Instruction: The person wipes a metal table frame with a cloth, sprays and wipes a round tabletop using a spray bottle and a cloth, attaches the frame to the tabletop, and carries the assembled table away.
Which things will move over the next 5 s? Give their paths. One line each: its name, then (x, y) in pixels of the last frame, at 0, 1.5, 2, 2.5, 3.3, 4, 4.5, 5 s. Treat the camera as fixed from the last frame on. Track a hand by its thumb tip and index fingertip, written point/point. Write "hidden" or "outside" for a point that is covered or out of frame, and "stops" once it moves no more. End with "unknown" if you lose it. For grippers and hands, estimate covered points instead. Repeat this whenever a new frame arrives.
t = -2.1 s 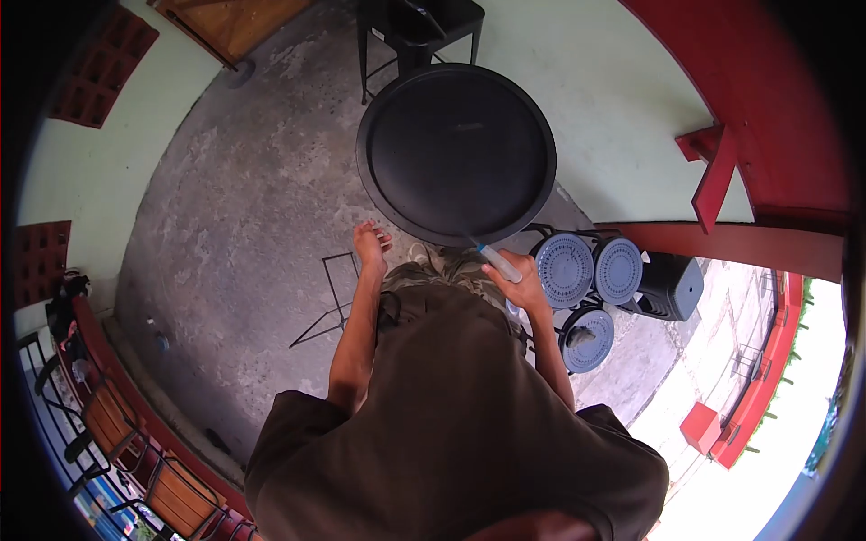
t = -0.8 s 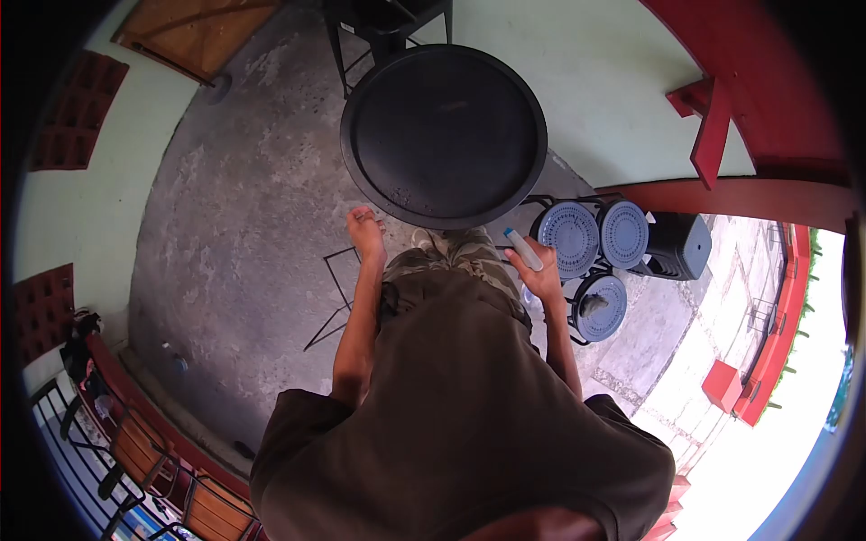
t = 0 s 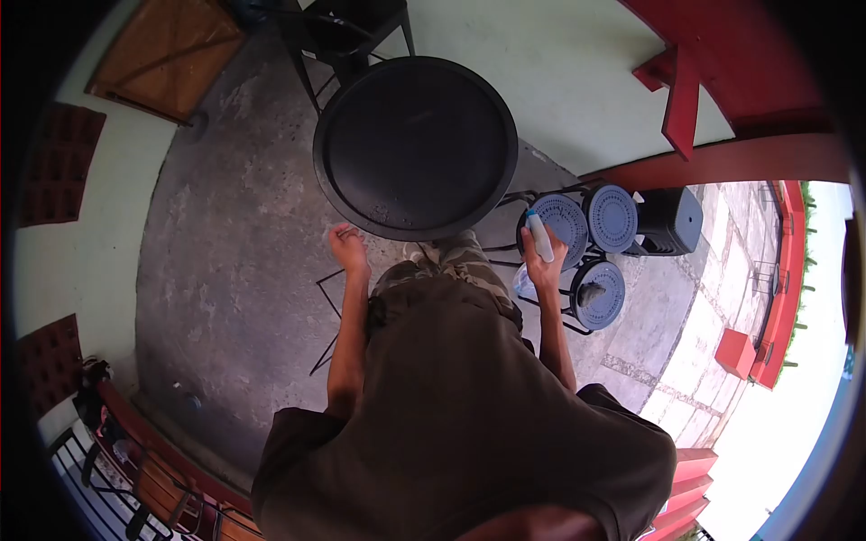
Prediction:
clear spray bottle with blue nozzle: (534, 252) (571, 232) (565, 227) stops
dark grey cloth: (591, 292) (591, 292) (591, 292) (594, 291) (626, 224) (467, 211) (424, 215) (414, 190)
left hand: (353, 234)/(345, 224) (559, 220)/(561, 216) (597, 250)/(598, 250) (598, 255)/(599, 255) (628, 225)/(642, 211) (445, 184)/(443, 180) (413, 211)/(393, 184) (422, 196)/(408, 170)
right hand: (526, 229)/(531, 237) (579, 221)/(590, 222) (573, 236)/(584, 227) (584, 288)/(591, 286) (631, 234)/(635, 218) (503, 202)/(498, 181) (441, 214)/(446, 174) (478, 189)/(488, 165)

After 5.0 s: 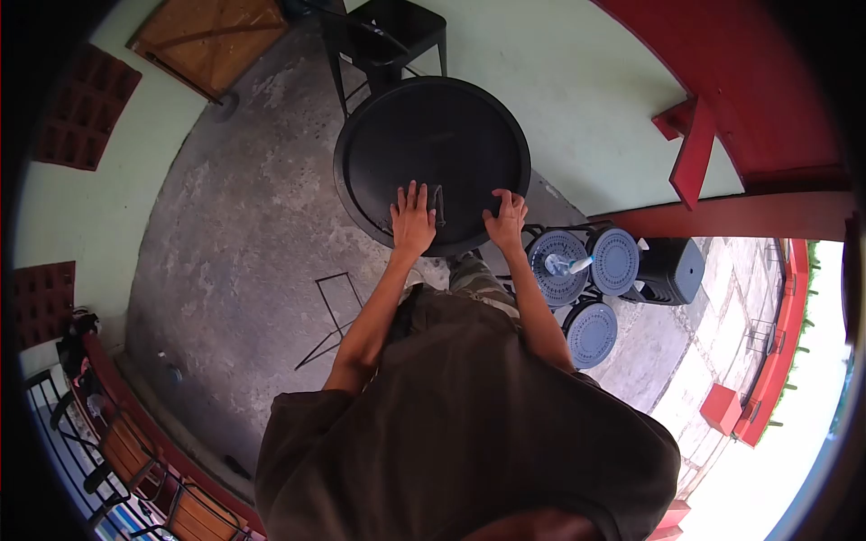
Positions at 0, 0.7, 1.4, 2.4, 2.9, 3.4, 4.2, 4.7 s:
dark grey cloth: (425, 206) (411, 180) (385, 167) (377, 131) (378, 138) (382, 118) (471, 112) (487, 148)
left hand: (431, 213)/(422, 186) (431, 184)/(411, 162) (403, 163)/(379, 147) (395, 121)/(368, 113) (392, 126)/(363, 125) (404, 106)/(374, 103) (491, 119)/(488, 100) (506, 164)/(511, 145)
right hand: (486, 214)/(498, 192) (495, 167)/(515, 122) (494, 166)/(516, 122) (494, 167)/(508, 122) (496, 164)/(507, 118) (495, 164)/(504, 118) (497, 163)/(510, 117) (513, 149)/(523, 121)

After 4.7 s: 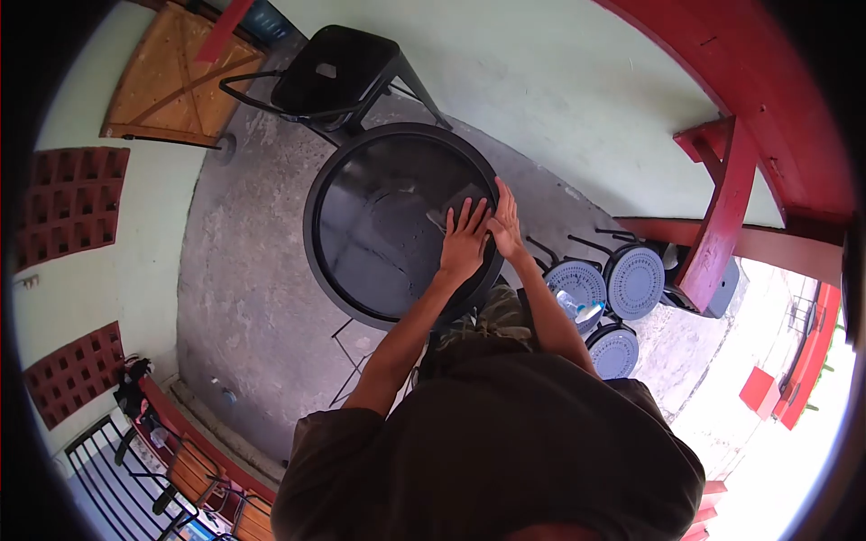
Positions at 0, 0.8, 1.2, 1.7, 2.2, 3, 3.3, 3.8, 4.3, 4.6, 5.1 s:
dark grey cloth: (461, 220) (409, 301) (386, 314) (367, 298) (371, 209) (401, 294) (411, 188) (444, 238) (386, 314) (333, 269) (373, 173)
left hand: (486, 236)/(489, 212) (399, 323)/(410, 322) (367, 331)/(363, 317) (362, 312)/(342, 305) (372, 305)/(340, 296) (375, 318)/(347, 312) (375, 317)/(348, 313) (376, 317)/(349, 313) (363, 322)/(348, 315) stops
right hand: (489, 221)/(501, 178) (477, 213)/(497, 175) (427, 282)/(408, 273) (389, 309)/(354, 300) (388, 224)/(361, 199) (429, 302)/(404, 306) (431, 199)/(404, 190) (462, 257)/(453, 248) (402, 323)/(383, 325) (345, 280)/(322, 273) (374, 176)/(366, 163)

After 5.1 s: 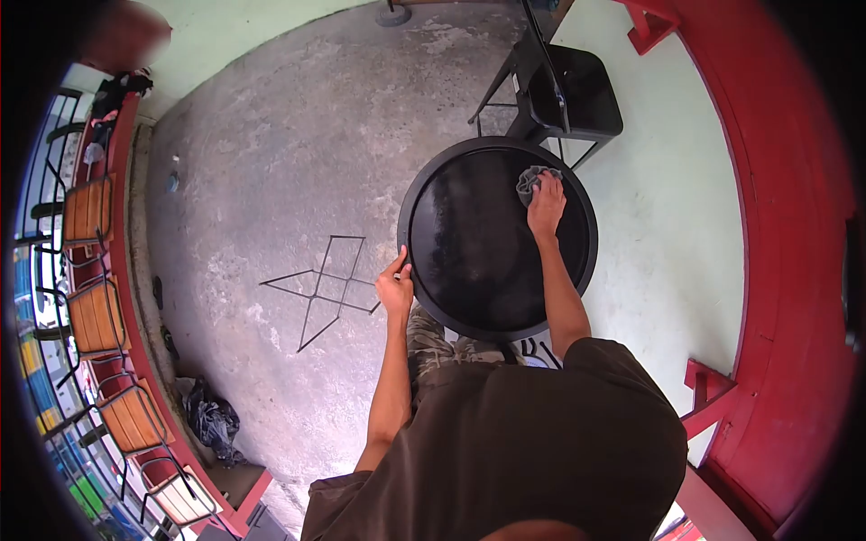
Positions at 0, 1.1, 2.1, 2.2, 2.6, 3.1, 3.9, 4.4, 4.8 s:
dark grey cloth: (537, 184) (420, 175) (555, 164) (571, 183) (584, 271) (545, 312) (485, 326) (448, 318) (415, 288)
left hand: (409, 269)/(403, 249) (406, 269)/(403, 247) (406, 264)/(401, 246) (406, 266)/(401, 247) (409, 264)/(406, 246) (410, 261)/(410, 245) (409, 265)/(408, 244) (384, 265)/(382, 241) (390, 260)/(399, 245)
right hand: (535, 186)/(542, 173) (417, 205)/(402, 186) (555, 176)/(564, 153) (572, 198)/(585, 176) (575, 280)/(598, 274) (546, 319)/(566, 314) (482, 339)/(487, 336) (455, 333)/(457, 326) (423, 299)/(426, 297)

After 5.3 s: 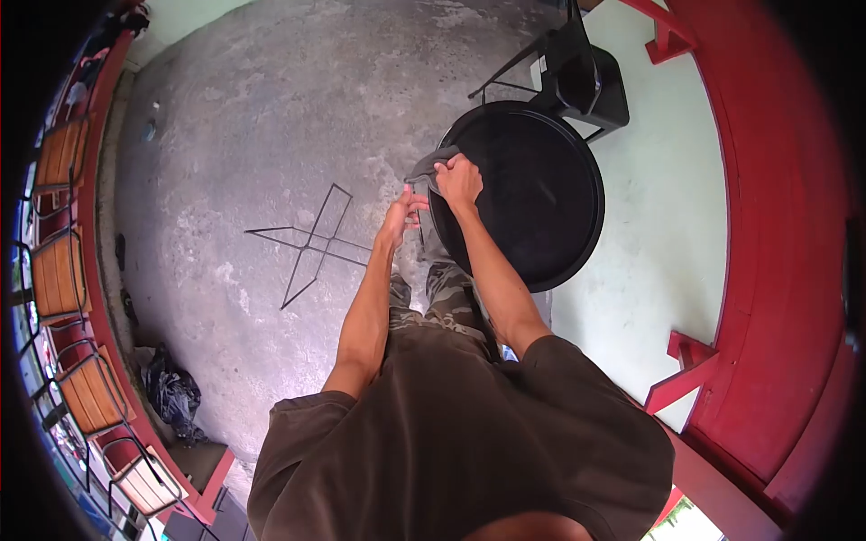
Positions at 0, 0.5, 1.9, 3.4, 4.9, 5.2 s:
round black tabletop: (516, 196) (516, 196) (509, 199) (656, 234) (509, 206) (509, 206)
dark grey cloth: (430, 168) (478, 111) (433, 268) (429, 252) (435, 263) (451, 278)
left hand: (411, 187)/(427, 201) (428, 207)/(427, 206) (443, 259)/(439, 246) (432, 241)/(426, 226) (420, 251)/(435, 237) (447, 288)/(458, 249)
right hand: (438, 165)/(449, 168) (478, 113)/(489, 119) (531, 283)/(550, 298) (628, 345)/(645, 339) (463, 268)/(450, 267) (459, 284)/(462, 274)

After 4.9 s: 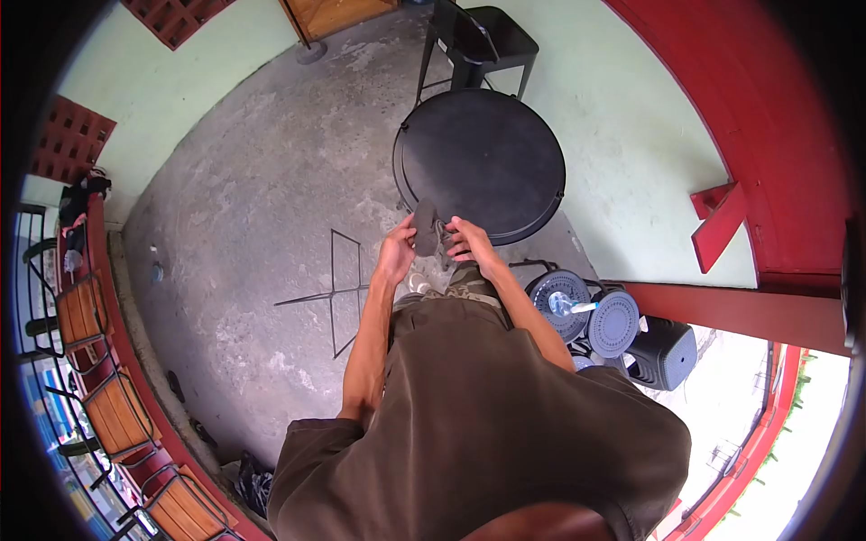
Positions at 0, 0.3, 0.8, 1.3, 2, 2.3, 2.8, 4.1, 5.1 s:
dark grey cloth: (432, 230) (450, 235) (456, 228) (457, 217) (442, 199) (448, 192) (432, 144) (448, 206) (481, 99)
left hand: (413, 225)/(421, 211) (450, 243)/(444, 208) (455, 224)/(454, 212) (454, 218)/(449, 203) (416, 181)/(402, 170) (460, 197)/(442, 176) (442, 144)/(431, 124) (463, 214)/(457, 188) (485, 102)/(485, 86)
right hand: (455, 220)/(448, 229) (459, 234)/(460, 229) (461, 239)/(467, 204) (459, 229)/(464, 196) (473, 182)/(478, 166) (489, 163)/(496, 146) (493, 157)/(504, 137) stops

